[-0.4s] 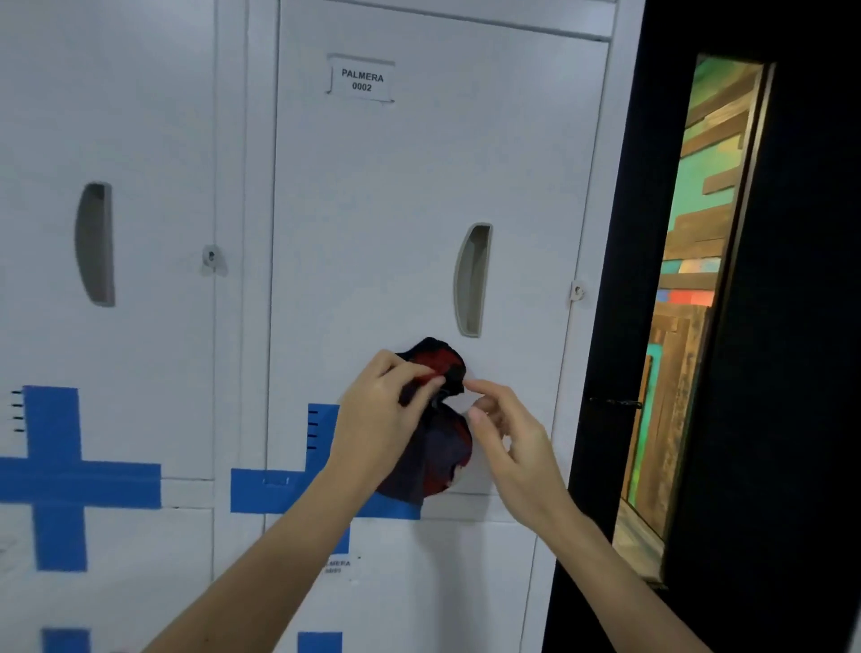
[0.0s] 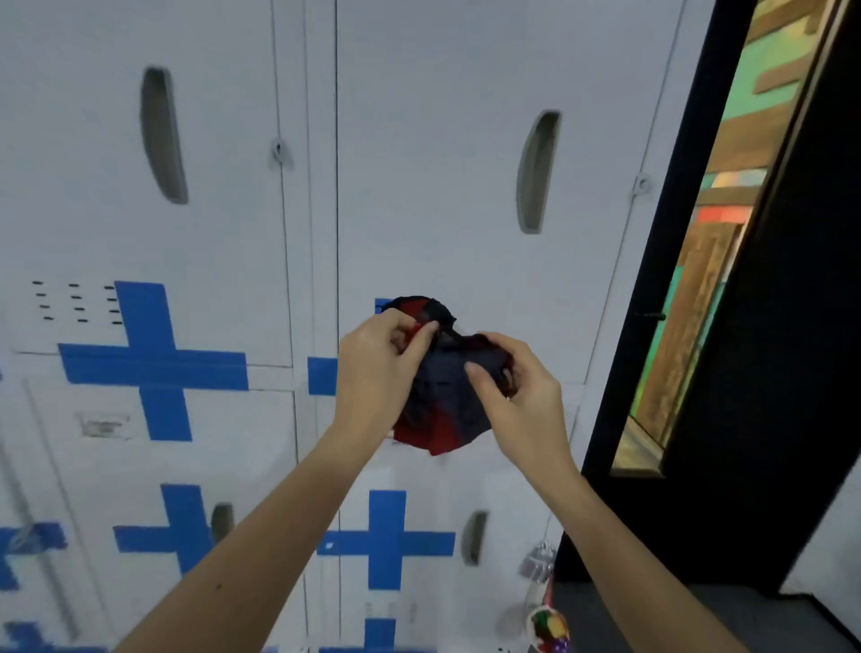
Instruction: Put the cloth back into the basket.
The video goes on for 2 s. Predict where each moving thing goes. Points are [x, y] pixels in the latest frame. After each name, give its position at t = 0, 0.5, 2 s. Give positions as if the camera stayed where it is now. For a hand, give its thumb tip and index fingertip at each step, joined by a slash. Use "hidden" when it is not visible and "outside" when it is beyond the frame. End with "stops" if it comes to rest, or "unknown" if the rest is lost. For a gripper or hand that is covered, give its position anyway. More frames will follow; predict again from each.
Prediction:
dark navy and red cloth: [444, 380] [370, 632] outside
left hand: [432, 320]/[421, 332] [339, 597]/[329, 612] outside
right hand: [467, 366]/[473, 336] [398, 581]/[410, 569] outside

